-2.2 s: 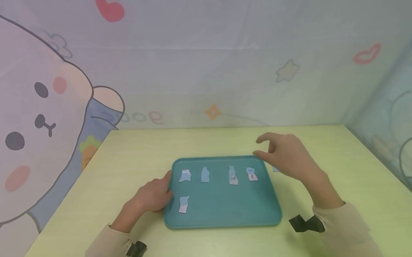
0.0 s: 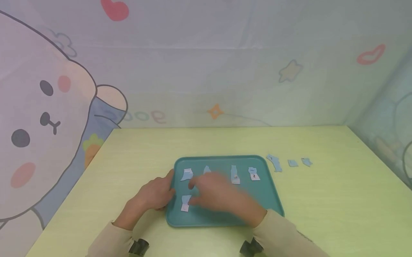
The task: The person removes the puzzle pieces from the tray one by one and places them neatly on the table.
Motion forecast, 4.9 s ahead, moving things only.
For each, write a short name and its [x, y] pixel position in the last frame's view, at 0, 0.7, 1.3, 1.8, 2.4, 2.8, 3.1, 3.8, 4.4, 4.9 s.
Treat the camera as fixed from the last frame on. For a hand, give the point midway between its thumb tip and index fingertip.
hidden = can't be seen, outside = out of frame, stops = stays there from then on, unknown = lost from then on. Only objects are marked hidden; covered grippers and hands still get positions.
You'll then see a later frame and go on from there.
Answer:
blue and white puzzle piece: [186, 203] [186, 203] [186, 203] [189, 197] [193, 191] [196, 186] [200, 182] [213, 170] [226, 165] [233, 161]
right hand: [190, 192] [191, 204] [191, 202] [192, 194] [195, 189] [198, 184] [201, 180] [214, 169] [226, 164] [232, 161]

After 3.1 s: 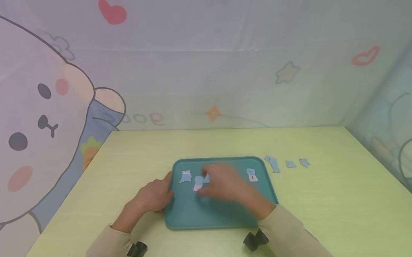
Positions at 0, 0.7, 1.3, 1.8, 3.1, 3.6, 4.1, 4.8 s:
blue and white puzzle piece: [198, 183] [212, 172] [225, 166] [231, 163] [245, 157] [250, 157] [256, 158] [269, 156]
right hand: [200, 181] [212, 171] [224, 166] [230, 162] [243, 156] [248, 157] [254, 159] [266, 156]

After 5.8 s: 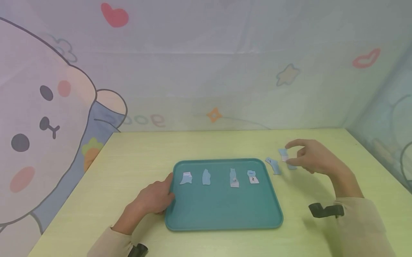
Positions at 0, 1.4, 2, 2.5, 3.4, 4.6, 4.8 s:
blue and white puzzle piece: [283, 154] [295, 154] [302, 155] [307, 154] [317, 154] [324, 155] [325, 155]
right hand: [279, 154] [289, 154] [295, 154] [301, 154] [309, 152] [316, 153] [316, 153]

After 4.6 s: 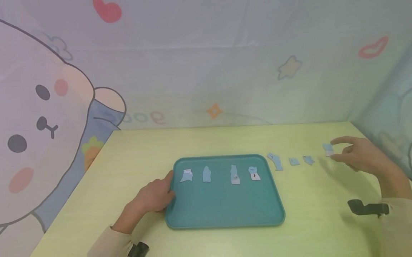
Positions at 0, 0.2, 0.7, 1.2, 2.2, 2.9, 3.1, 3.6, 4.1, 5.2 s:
blue and white puzzle piece: [328, 150] [329, 150] [328, 152] [325, 155] [322, 158] stops
right hand: [319, 148] [320, 148] [320, 149] [317, 152] [316, 155] [316, 156] [317, 156] [317, 155] [313, 149] [275, 155]

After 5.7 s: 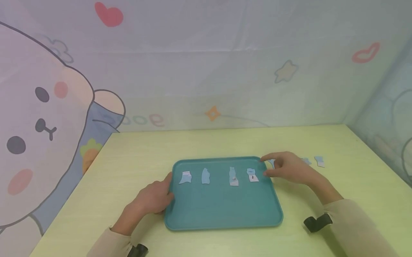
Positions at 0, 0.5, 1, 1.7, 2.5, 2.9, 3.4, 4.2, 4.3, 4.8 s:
blue and white puzzle piece with dark mark: [252, 175] [252, 175] [252, 175] [252, 175] [254, 172] [256, 170] [257, 172] [262, 170] stops
right hand: [257, 167] [250, 174] [250, 174] [250, 174] [254, 172] [255, 170] [256, 172] [259, 170] stops

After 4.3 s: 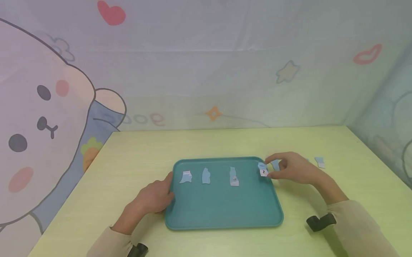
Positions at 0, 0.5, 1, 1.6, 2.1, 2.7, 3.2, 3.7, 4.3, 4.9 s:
blue and white puzzle piece with dark mark: [263, 169] [265, 169] [269, 168] [274, 169] [278, 172] [280, 179] [281, 182] [281, 183] stops
right hand: [261, 169] [263, 168] [266, 167] [271, 168] [275, 169] [278, 175] [278, 178] [277, 180] [277, 182] [277, 177]

